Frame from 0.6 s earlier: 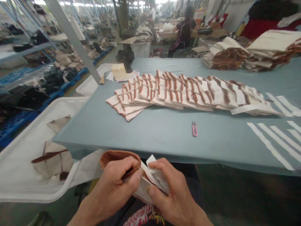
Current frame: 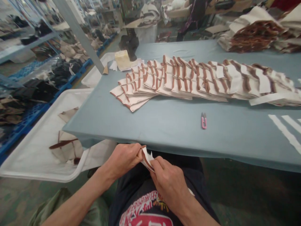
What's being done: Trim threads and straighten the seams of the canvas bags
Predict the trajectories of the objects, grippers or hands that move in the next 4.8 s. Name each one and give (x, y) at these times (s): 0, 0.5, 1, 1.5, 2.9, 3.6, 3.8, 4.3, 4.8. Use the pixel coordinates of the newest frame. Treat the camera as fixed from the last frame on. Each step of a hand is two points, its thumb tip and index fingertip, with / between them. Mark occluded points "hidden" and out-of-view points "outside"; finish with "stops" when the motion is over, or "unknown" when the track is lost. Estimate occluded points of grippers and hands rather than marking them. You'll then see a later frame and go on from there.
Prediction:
white fabric strip: (149, 158) (166, 168) (157, 147) (152, 148) (159, 168) (155, 161) (153, 160) (150, 159) (150, 158)
cream canvas bag with brown lining: (148, 164) (150, 167) (149, 173) (151, 177) (141, 162) (140, 163) stops
left hand: (138, 151)/(139, 158) (145, 151)/(142, 169) (143, 154)/(133, 169) (150, 156)/(141, 171) (146, 157)/(148, 171) (141, 151)/(147, 165) (141, 151)/(145, 167) (139, 151)/(137, 166) (140, 151)/(142, 165)
right hand: (153, 164)/(151, 171) (158, 172)/(158, 168) (149, 156)/(147, 155) (152, 157)/(151, 162) (158, 164)/(152, 168) (153, 160)/(146, 161) (151, 158)/(145, 158) stops

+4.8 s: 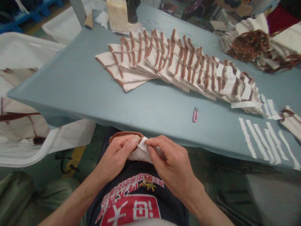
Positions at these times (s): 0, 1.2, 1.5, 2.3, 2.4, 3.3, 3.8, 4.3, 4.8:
white fabric strip: (144, 146) (148, 163) (149, 181) (150, 185) (151, 186) (149, 184) (152, 182) (149, 178) (148, 181)
cream canvas bag with brown lining: (137, 151) (135, 154) (138, 166) (139, 165) (140, 165) (141, 168) (144, 168) (144, 166) (144, 168)
left hand: (139, 138)/(138, 154) (136, 144)/(134, 155) (138, 152)/(137, 163) (138, 153)/(131, 166) (137, 153)/(130, 165) (145, 151)/(132, 160) (149, 151)/(140, 162) (138, 145)/(135, 155) (140, 150)/(146, 155)
right hand: (151, 146)/(143, 146) (185, 164)/(184, 153) (144, 157)/(133, 142) (155, 149)/(154, 153) (155, 147)/(158, 153) (153, 148)/(156, 154) (159, 154)/(159, 157) (153, 151)/(156, 153) (152, 154)/(156, 158)

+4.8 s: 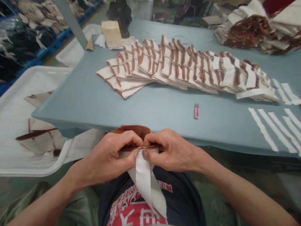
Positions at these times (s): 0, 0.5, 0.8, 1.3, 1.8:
white fabric strip: (143, 178) (142, 179) (142, 182) (144, 195) (154, 206)
cream canvas bag with brown lining: (140, 166) (139, 166) (138, 166) (140, 166) (143, 173)
left hand: (135, 150)/(141, 154) (135, 157)/(145, 157) (133, 158)/(144, 151) (145, 173)/(126, 175) (143, 182)/(129, 198)
right hand: (148, 153)/(152, 156) (145, 158)/(148, 159) (150, 159)/(150, 162) (149, 168)/(150, 176) (157, 166)/(160, 175)

